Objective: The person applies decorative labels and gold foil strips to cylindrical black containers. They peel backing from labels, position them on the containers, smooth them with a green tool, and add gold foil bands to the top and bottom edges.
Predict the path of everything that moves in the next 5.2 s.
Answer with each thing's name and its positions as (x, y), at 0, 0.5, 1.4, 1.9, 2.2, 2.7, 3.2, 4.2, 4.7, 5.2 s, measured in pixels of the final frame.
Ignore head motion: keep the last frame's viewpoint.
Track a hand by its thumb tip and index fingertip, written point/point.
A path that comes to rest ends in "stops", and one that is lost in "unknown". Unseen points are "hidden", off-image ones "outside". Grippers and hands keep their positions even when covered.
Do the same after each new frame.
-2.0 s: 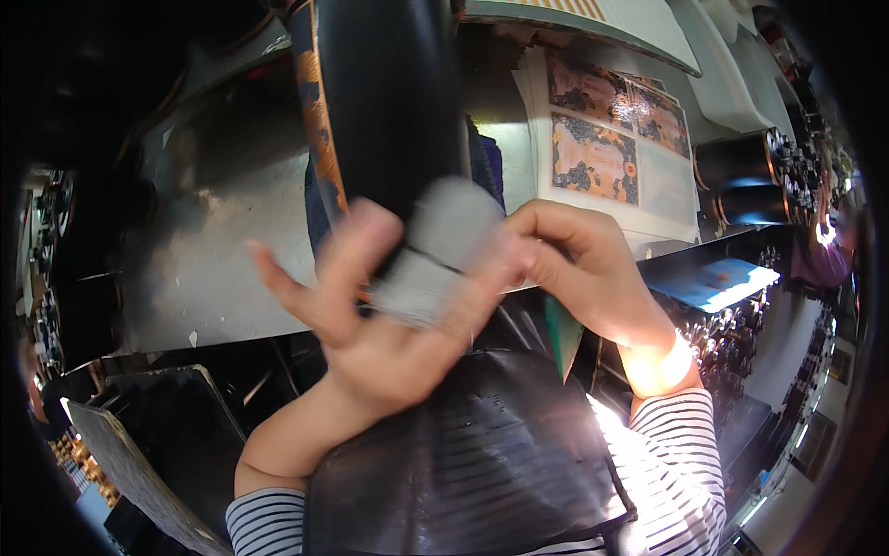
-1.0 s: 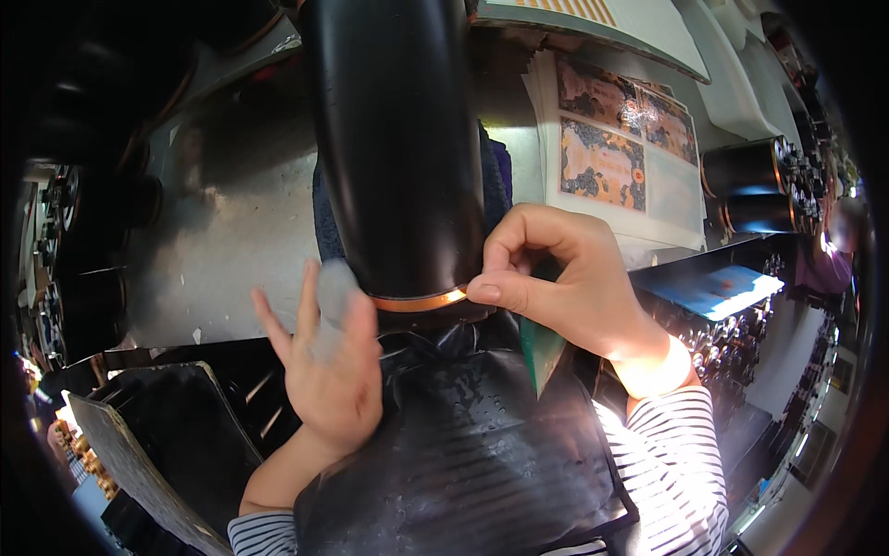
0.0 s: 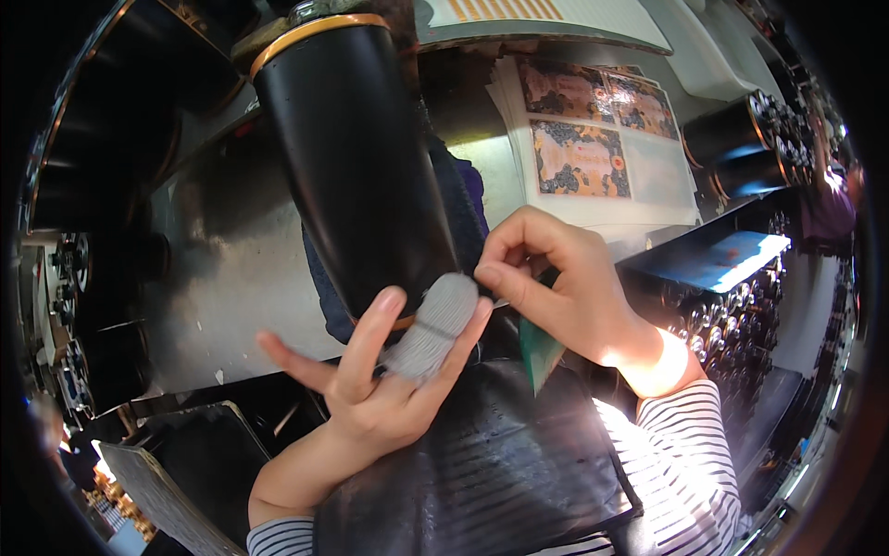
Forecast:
black bottle with gold bands: (361, 167) (355, 175) (343, 174) (343, 172) (350, 162) (355, 160) (352, 171) (391, 148) (369, 195) (99, 363)
green plastic scraper: (539, 347) (524, 330) (498, 298) (505, 289) (474, 328) (478, 318) (478, 318) (585, 270) (608, 264) (554, 166)
gold foil strip: (403, 322) (419, 316) (400, 319) (407, 317) (425, 304) (412, 321) (406, 327) (432, 281) (424, 338) (138, 371)
left hand: (425, 345)/(461, 323) (411, 315)/(288, 212) (394, 297)/(291, 230) (411, 311)/(282, 225) (410, 294)/(307, 185) (416, 294)/(330, 169) (436, 302)/(282, 186) outside (304, 50)/(272, 64) (70, 359)/(71, 368)
right hand: (483, 278)/(492, 269) (491, 319)/(458, 301) (489, 295)/(505, 232) (500, 279)/(509, 222) (469, 332)/(471, 263) (482, 314)/(483, 250) (478, 322)/(484, 262) (602, 246)/(608, 212) (621, 248)/(631, 223) (564, 138)/(558, 110)

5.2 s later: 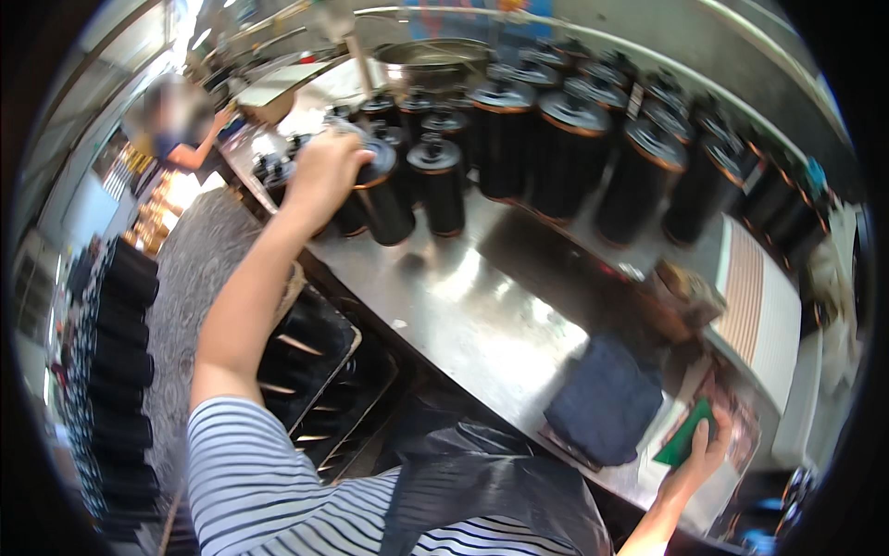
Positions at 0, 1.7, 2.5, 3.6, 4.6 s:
black cylindrical bottle: hidden (494, 241) (643, 361) stops
green plastic scraper: (686, 435) (706, 492) (726, 479) (754, 505) (694, 408)
blue and gold decorative label: (740, 448) (740, 448) (736, 442) (767, 441) (661, 370)
left hand: (373, 158)/(359, 157) (463, 111)/(452, 80) (685, 270)/(690, 264) (618, 397)/(657, 393) (661, 320)/(644, 324)
right hand: (703, 426)/(712, 411) (731, 479)/(749, 467) (746, 459)/(745, 463) (784, 455)/(787, 451) (701, 348)/(698, 358)

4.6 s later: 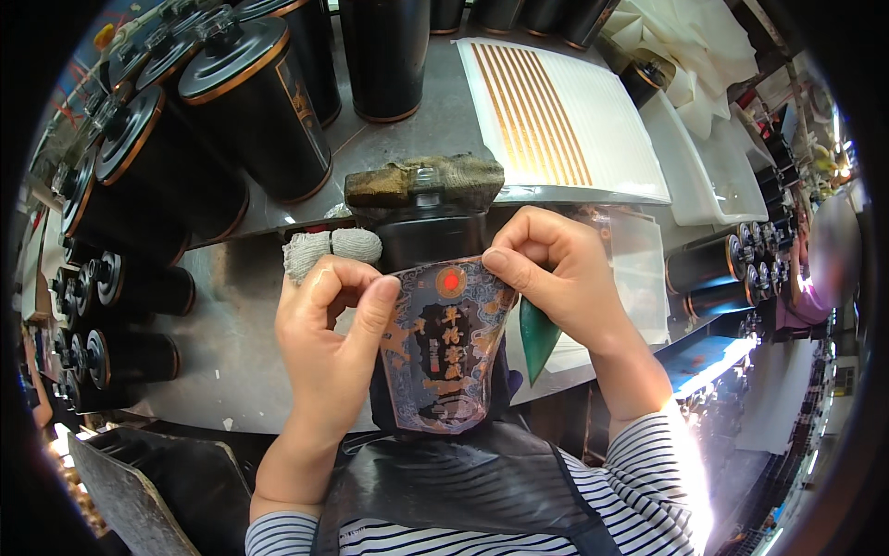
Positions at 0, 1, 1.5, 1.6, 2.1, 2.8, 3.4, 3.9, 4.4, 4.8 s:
black cylindrical bottle: (436, 306) (436, 306) (436, 306) (436, 306) (437, 317) (436, 318) (431, 316) (437, 317) (440, 322) (441, 330)
green plastic scraper: (536, 336) (529, 434) (535, 433) (535, 432) (506, 399) (508, 394) (535, 402) (526, 387) (526, 395) (607, 277)
blue and gold decorative label: (442, 343) (434, 308) (434, 313) (435, 313) (440, 329) (439, 328) (432, 320) (438, 325) (440, 328) (465, 332)
left hand: (393, 278)/(379, 292) (408, 406)/(389, 408) (404, 405)/(390, 403) (401, 404)/(390, 400) (375, 235)/(367, 211) (359, 230)/(372, 213) (403, 425)/(359, 264) (405, 365)/(359, 228) (428, 392)/(366, 262) (465, 427)/(385, 310)
right hand: (487, 256)/(496, 262) (489, 381)/(496, 383) (493, 382)/(499, 386) (495, 376)/(498, 380) (465, 353)/(487, 236) (468, 359)/(493, 229) (484, 410)/(487, 251) (475, 389)/(495, 215) (474, 395)/(492, 227) (601, 237)/(579, 226)

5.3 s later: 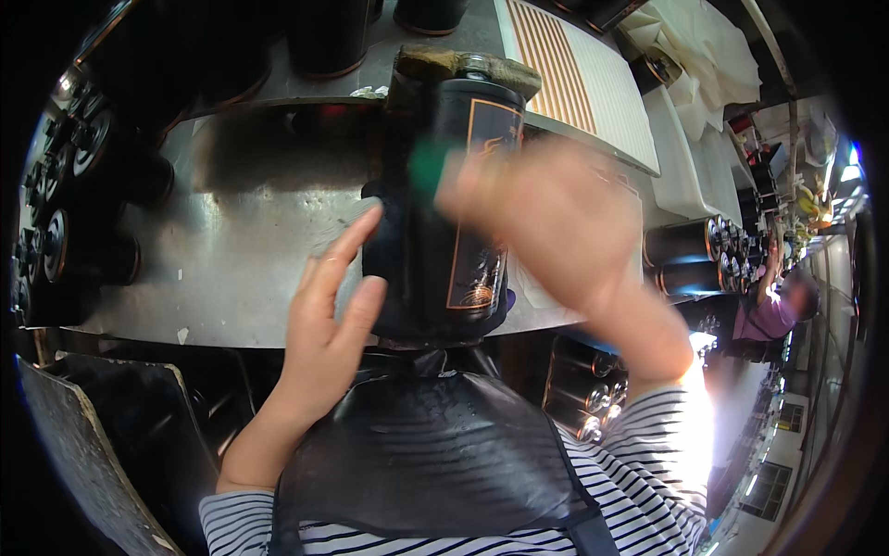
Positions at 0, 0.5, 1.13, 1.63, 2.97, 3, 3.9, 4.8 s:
black cylindrical bottle: (456, 208) (475, 208) (462, 195) (471, 195) (446, 202) (445, 202) (456, 201) (433, 208)
green plastic scraper: (433, 170) (451, 380) (470, 229) (465, 359) (484, 265) (478, 326) (460, 228) (516, 167)
blue and gold decorative label: (482, 208) (492, 210) (466, 197) (474, 199) (453, 206) (450, 207) (484, 207) (442, 213)
left hand: (389, 286)/(377, 213) (391, 334)/(384, 227) (432, 320)/(371, 196) (444, 314)/(391, 204) (423, 312)/(394, 202) (421, 310)/(390, 202) (427, 330)/(380, 202) (392, 316)/(399, 211)
right hand: (492, 172)/(488, 154) (492, 294)/(488, 279) (514, 267)/(520, 242) (498, 357)/(498, 343) (509, 276)/(521, 263) (506, 292)/(513, 282) (500, 230)/(508, 208) (533, 183)/(549, 175)

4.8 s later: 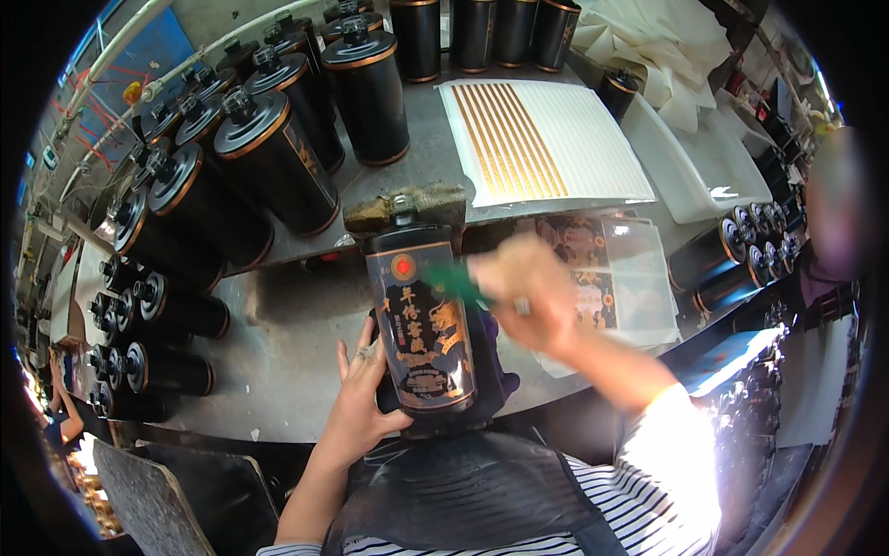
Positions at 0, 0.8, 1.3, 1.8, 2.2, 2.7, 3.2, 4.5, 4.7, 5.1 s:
green plastic scraper: (453, 282) (575, 338) (604, 254) (579, 417) (591, 404) (514, 292) (507, 286) (515, 288) (513, 288) (519, 281)
blue and gold decorative label: (424, 325) (418, 322) (439, 316) (439, 316) (439, 316) (439, 316) (439, 316) (436, 324) (435, 327) (447, 364)
gold foil strip: (540, 138) (540, 138) (557, 141) (553, 331) (486, 385) (406, 241) (398, 239) (410, 239) (397, 244) (394, 241)
left hand: (409, 411)/(393, 330) (440, 406)/(371, 319) (384, 383)/(379, 332) (520, 399)/(527, 402) (447, 380)/(467, 382) (381, 253)/(373, 260) (378, 255)/(367, 261) (434, 301)/(403, 240) (422, 299)/(372, 244) (438, 288)/(449, 227)
right hand: (478, 286)/(479, 281) (560, 271)/(553, 274) (579, 216)/(581, 205) (530, 358)/(504, 334) (516, 364)/(504, 351) (443, 238)/(455, 242) (438, 237)/(457, 243) (440, 233)/(458, 239) (436, 235)/(458, 240) (459, 199)/(463, 231)

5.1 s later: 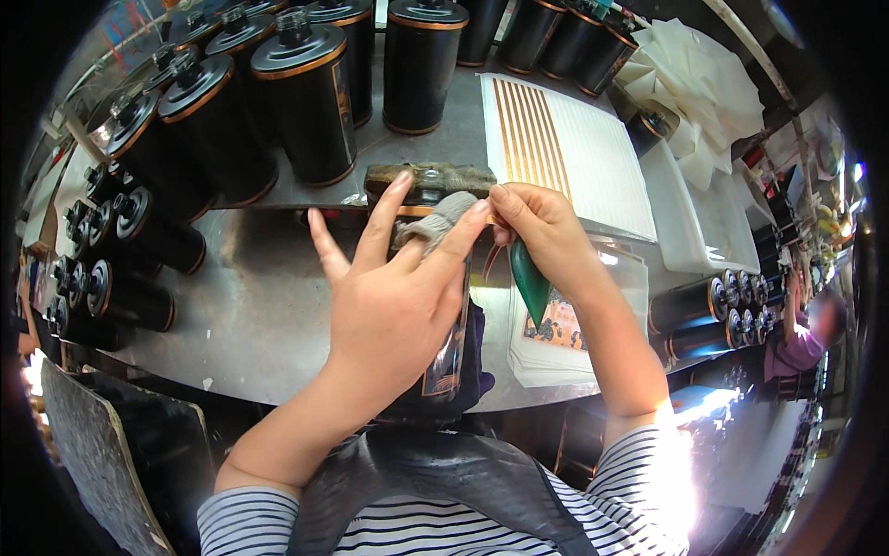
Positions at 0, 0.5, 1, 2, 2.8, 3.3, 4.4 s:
green plastic scraper: (528, 284) (532, 291) (543, 293) (529, 287) (536, 288) (549, 293) (527, 297)
blue and gold decorative label: (447, 350) (431, 308) (433, 303) (410, 306) (399, 297) (405, 273) hidden
gold foil strip: (421, 211) (442, 216) (441, 214) (432, 214) (439, 214) (444, 213) (455, 216)
left hand: (451, 270)/(483, 213) (433, 297)/(399, 206) (461, 311)/(395, 213) (448, 310)/(379, 211) (431, 297)/(396, 204) (459, 306)/(388, 211) (425, 290)/(435, 212)
right hand: (493, 188)/(483, 221) (481, 213)/(484, 228) (493, 213)/(495, 226) (489, 214)/(491, 226) (491, 213)/(495, 222) (508, 211)/(507, 226) (487, 214)/(486, 223)

